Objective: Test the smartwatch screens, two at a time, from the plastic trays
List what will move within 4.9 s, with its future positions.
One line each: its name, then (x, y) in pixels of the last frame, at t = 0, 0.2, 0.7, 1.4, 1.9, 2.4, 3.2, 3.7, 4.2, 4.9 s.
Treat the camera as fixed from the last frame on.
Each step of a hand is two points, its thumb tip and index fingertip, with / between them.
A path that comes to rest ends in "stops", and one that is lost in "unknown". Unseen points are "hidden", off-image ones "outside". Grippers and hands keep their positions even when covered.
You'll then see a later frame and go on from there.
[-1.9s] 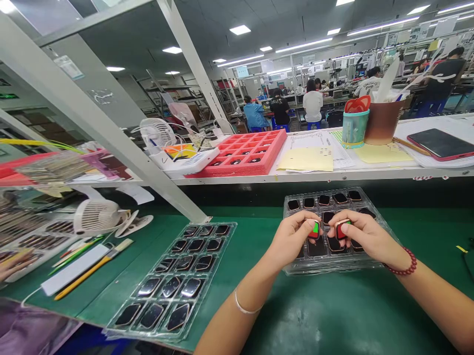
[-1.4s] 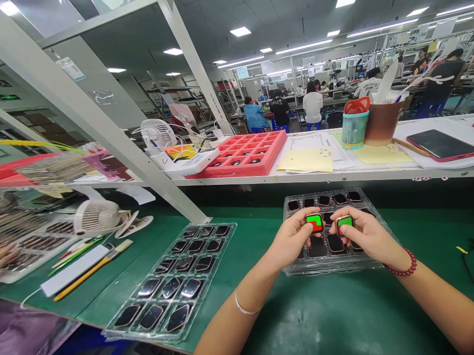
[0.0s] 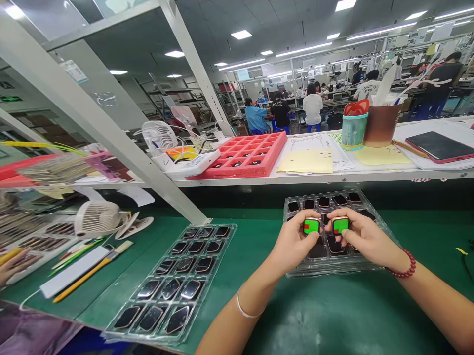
square smartwatch body: (312, 227) (314, 227) (315, 226) (312, 224) (302, 211) (312, 219) (316, 224) stops
square smartwatch body: (341, 226) (343, 227) (341, 225) (337, 225) (346, 205) (338, 219) (341, 225) (340, 226) stops
left hand: (320, 233)/(321, 217) (318, 229)/(323, 215) (319, 232)/(323, 214) (317, 233)/(320, 210) (296, 208)/(310, 203) (321, 232)/(316, 207) (319, 232)/(322, 213) stops
right hand: (340, 234)/(328, 219) (338, 236)/(330, 222) (340, 231)/(329, 219) (338, 236)/(325, 213) (353, 204)/(335, 204) (337, 230)/(330, 208) (336, 233)/(328, 220) (338, 234)/(328, 220) (338, 229)/(328, 220) (339, 236)/(330, 225)

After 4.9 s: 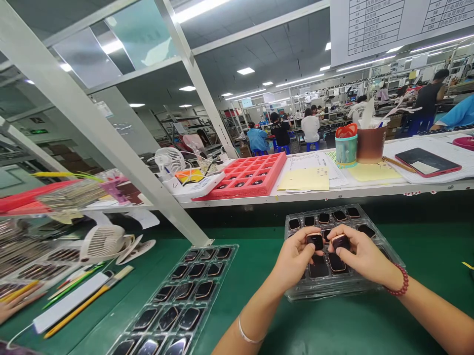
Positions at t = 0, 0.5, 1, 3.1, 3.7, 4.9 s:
square smartwatch body: (315, 242) (313, 248) (314, 339) (290, 279) (316, 244) (312, 243)
square smartwatch body: (341, 244) (342, 239) (336, 252) (375, 254) (340, 240) (340, 243)
left hand: (318, 246)/(321, 230) (312, 265)/(324, 239) outside/(348, 336) (284, 303)/(296, 247) (323, 258)/(323, 234) (307, 246)/(315, 223)
right hand: (338, 251)/(328, 241) (339, 246)/(332, 232) (343, 240)/(324, 236) (383, 279)/(356, 239) (343, 251)/(327, 230) (347, 246)/(329, 228)

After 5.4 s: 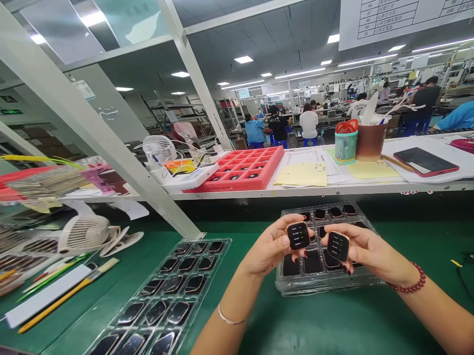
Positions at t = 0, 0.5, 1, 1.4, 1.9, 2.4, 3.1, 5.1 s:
square smartwatch body: (298, 236) (298, 233) (298, 236) (301, 242) (302, 245) (303, 244) (312, 245) (291, 260)
square smartwatch body: (338, 246) (338, 248) (337, 249) (338, 250) (337, 251) (337, 247) (335, 244) (314, 262)
left hand: (291, 240)/(302, 220) (290, 236)/(302, 219) (290, 239)/(300, 223) (292, 246)/(304, 229) (294, 248)/(305, 230) (295, 249)/(305, 224) (306, 250)/(313, 230) unknown

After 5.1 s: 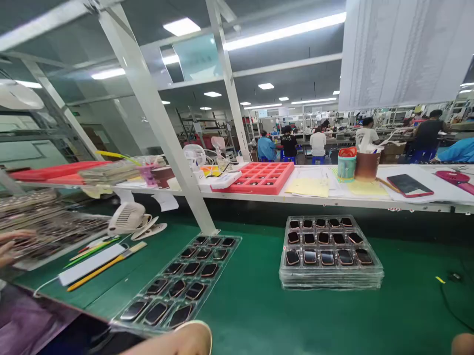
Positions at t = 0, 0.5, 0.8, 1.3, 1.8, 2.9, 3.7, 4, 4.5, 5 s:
square smartwatch body: (327, 257) (327, 257) (327, 257) (330, 258) (318, 233) (319, 236) (320, 237) (320, 237) (319, 239) (320, 243)
square smartwatch body: (345, 257) (345, 257) (345, 257) (350, 255) (339, 236) (335, 235) (339, 237) stops

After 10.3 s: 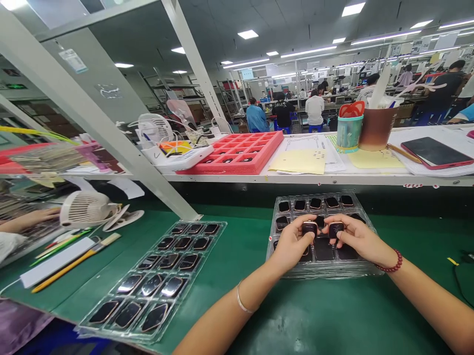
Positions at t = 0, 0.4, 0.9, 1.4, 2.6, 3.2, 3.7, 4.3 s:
left hand: (315, 235)/(316, 216) (315, 234)/(315, 215) (315, 236)/(316, 216) (314, 236)/(316, 216) (315, 235)/(315, 214) (316, 235)/(316, 218) (318, 230)/(317, 229) (315, 228)/(316, 221)

